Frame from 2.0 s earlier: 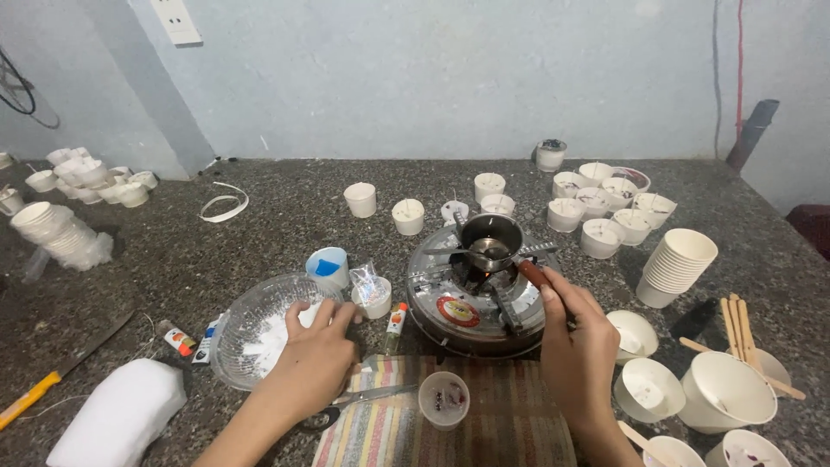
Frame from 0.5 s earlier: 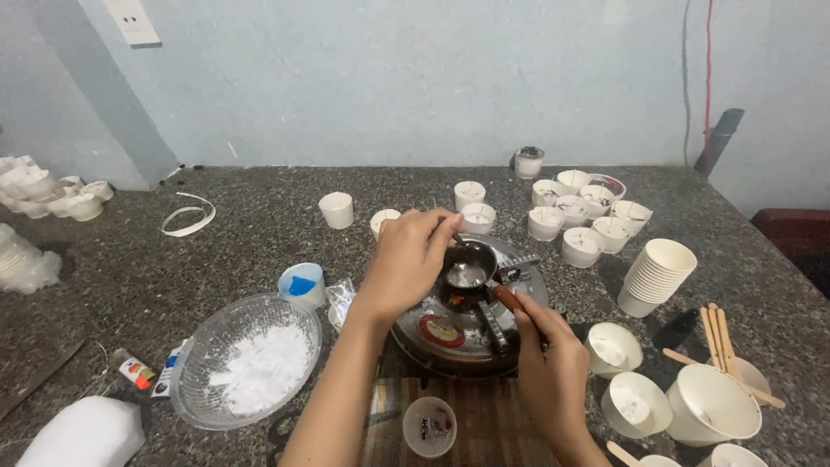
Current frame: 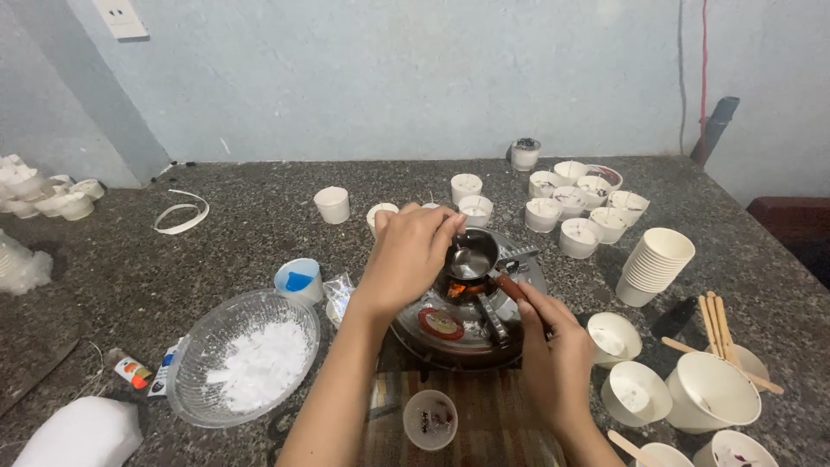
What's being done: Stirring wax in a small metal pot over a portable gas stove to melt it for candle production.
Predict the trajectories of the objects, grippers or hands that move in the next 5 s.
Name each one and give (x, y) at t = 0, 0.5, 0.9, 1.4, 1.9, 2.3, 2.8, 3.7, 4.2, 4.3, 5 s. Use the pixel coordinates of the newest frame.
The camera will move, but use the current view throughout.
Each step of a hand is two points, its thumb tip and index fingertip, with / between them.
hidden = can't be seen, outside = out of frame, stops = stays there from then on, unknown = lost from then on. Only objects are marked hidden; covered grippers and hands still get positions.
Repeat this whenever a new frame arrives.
left hand: (459, 217)/(459, 232) (475, 222)/(475, 241) (466, 219)/(462, 249) (470, 217)/(471, 248) (476, 224)/(479, 250) (475, 221)/(477, 250) (485, 222)/(479, 257) (482, 222)/(468, 262) (477, 224)/(470, 256) (477, 223)/(468, 256) (469, 222)/(469, 247)

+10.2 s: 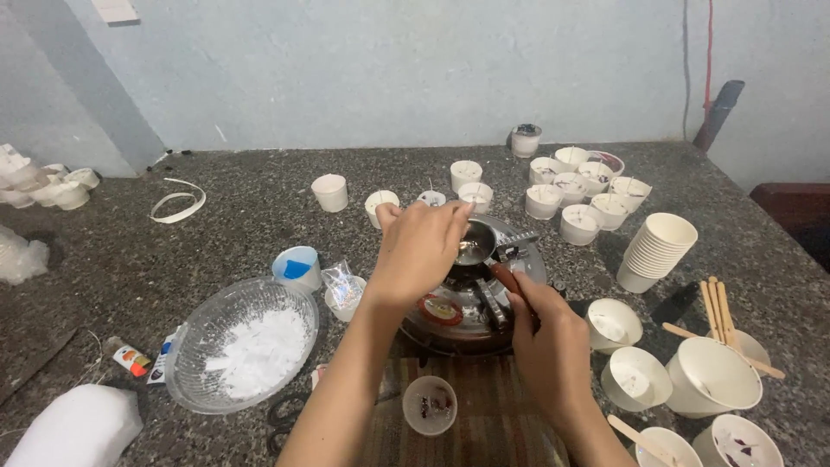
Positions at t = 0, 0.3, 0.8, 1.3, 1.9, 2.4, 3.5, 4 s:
small metal spoon: (462, 239) (461, 239) (460, 239) (469, 243) (480, 248) (477, 248) hidden hidden
left hand: (466, 205)/(463, 232) (477, 209)/(466, 252) (467, 205)/(460, 239) (467, 205)/(464, 229) (485, 215)/(479, 248) (482, 219)/(475, 252) (479, 219)/(480, 238) (484, 220)/(482, 254)

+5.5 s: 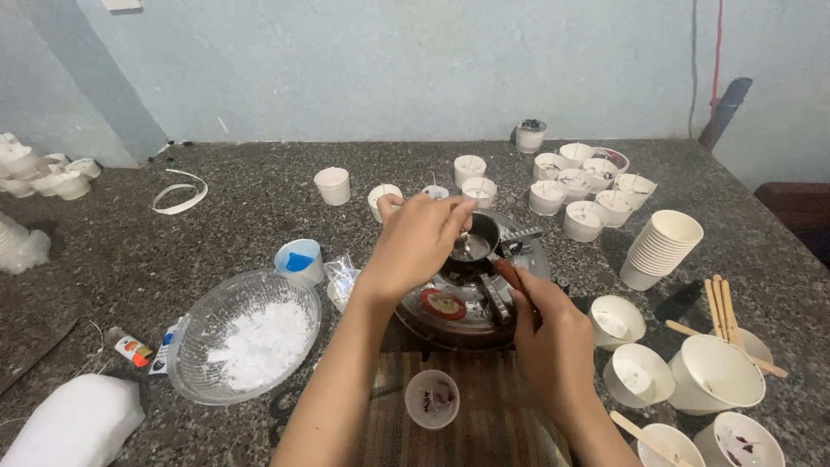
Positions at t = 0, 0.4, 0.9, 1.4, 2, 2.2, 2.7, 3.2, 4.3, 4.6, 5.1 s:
small metal pot with wooden handle: (473, 240) (471, 239) (470, 239) (474, 238) (471, 238) (473, 238) (472, 238) (473, 240) (463, 248) (463, 251) (461, 256)
small metal spoon: (466, 237) (450, 221) (450, 225) (477, 233) (454, 233) (467, 238) hidden hidden (430, 231) (432, 246) (432, 246)
left hand: (472, 202)/(471, 225) (458, 189)/(456, 197) (460, 192)/(453, 211) (479, 199)/(482, 229) (458, 192)/(447, 234) (471, 197)/(472, 233) (468, 191)/(461, 225) (489, 201)/(488, 231) (423, 189)/(417, 198) (397, 191)/(379, 189) (333, 166)/(318, 156)
right hand: (518, 298)/(508, 266) (519, 297)/(509, 265) (519, 299)/(507, 263) (519, 298)/(509, 264) (517, 300)/(508, 263) (519, 299)/(506, 262) (518, 299)/(512, 264) (518, 300)/(513, 269) (514, 300)/(509, 269) (515, 303)/(509, 278) (502, 322)/(497, 290)

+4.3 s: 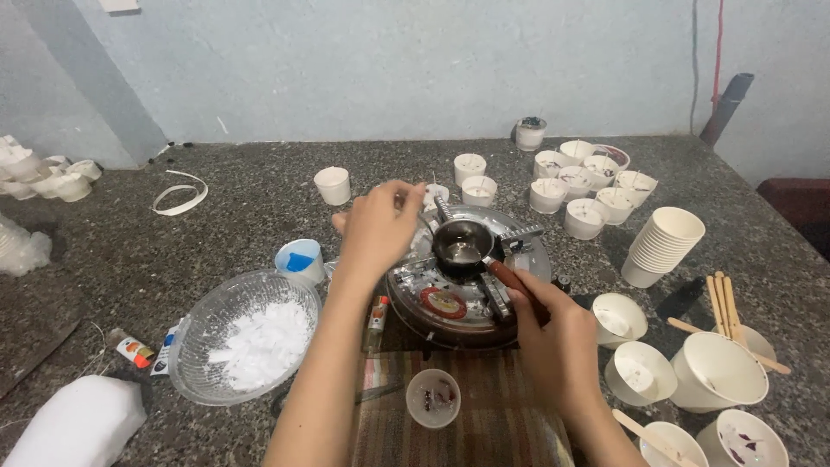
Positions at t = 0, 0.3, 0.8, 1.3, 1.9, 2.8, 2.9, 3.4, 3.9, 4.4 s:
left hand: (423, 187)/(417, 197) (397, 190)/(378, 188) (331, 166)/(317, 156) (259, 335)/(256, 319) (255, 367)/(265, 343) (253, 340)/(258, 338) (220, 337)/(227, 343) (214, 348)/(219, 351) (235, 364)/(235, 349) (217, 355)/(225, 330)
right hand: (514, 297)/(509, 266) (516, 300)/(510, 275) (503, 320)/(497, 288) (500, 312)/(496, 284) stops

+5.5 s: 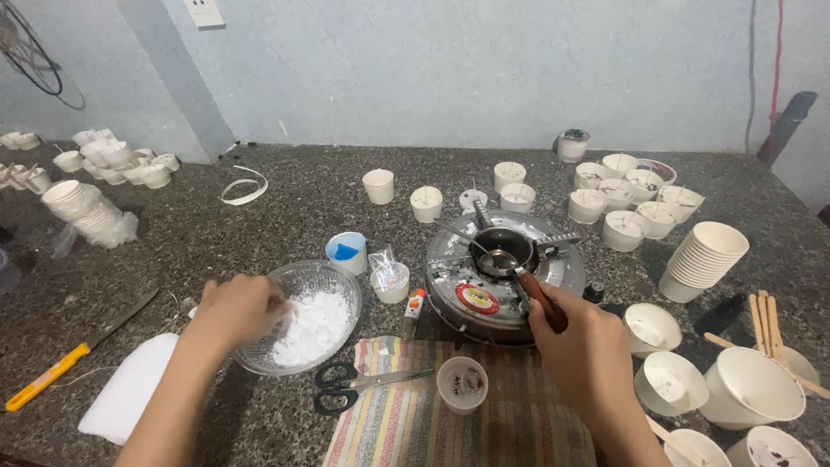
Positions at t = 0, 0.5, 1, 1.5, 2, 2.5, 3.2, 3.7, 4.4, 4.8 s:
small metal pot with wooden handle: (501, 253) (501, 252) (508, 255) (510, 248) stops
small metal spoon: (473, 243) (473, 243) (473, 243) (473, 243) (473, 243) (490, 226) (504, 235) (505, 234) (507, 231) (492, 228)
small white wax chunk: hidden hidden (496, 217) (520, 254) (520, 254) (520, 254) hidden hidden hidden hidden
left hand: (283, 312)/(277, 314) (294, 307)/(290, 302) (505, 221)/(498, 229) (502, 211)/(470, 230) (409, 196)/(407, 199) (477, 207)/(478, 195) (517, 203)/(519, 222) (521, 208)/(527, 233) (512, 199)/(503, 232) (490, 203)/(483, 204)
right hand: (538, 308)/(535, 283) (539, 309)/(535, 282) (541, 311)/(540, 283) (547, 307)/(541, 280) (549, 302)/(545, 275) (551, 303)/(547, 278) (563, 299)/(562, 273) stops

